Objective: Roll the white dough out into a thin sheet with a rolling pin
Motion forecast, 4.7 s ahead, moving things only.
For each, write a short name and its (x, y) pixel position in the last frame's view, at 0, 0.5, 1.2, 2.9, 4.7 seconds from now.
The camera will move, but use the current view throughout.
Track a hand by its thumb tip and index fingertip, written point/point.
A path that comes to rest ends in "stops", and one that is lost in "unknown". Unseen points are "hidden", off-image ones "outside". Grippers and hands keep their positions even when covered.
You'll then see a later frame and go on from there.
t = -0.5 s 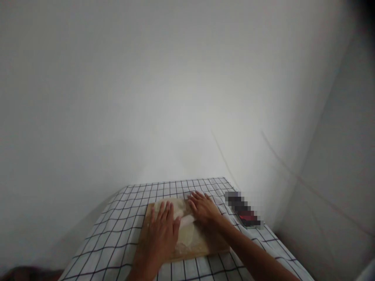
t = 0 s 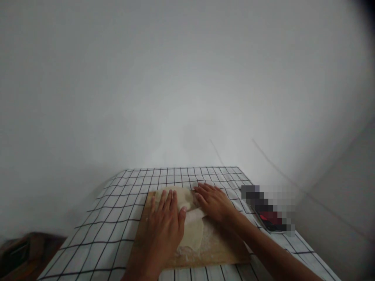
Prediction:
wooden rolling pin: (192, 215) (201, 244) (218, 268) (229, 269) (249, 250)
white dough sheet: (183, 212) (171, 218) (179, 224) (176, 227) (152, 217)
left hand: (184, 212)/(178, 195) (200, 278)/(191, 241) (189, 202)/(199, 202) (180, 207)/(176, 205) (176, 188)/(170, 180)
right hand: (197, 195)/(193, 189) (212, 249)/(209, 232) (216, 251)/(223, 248) (230, 251)/(240, 257) (243, 244)/(250, 250)

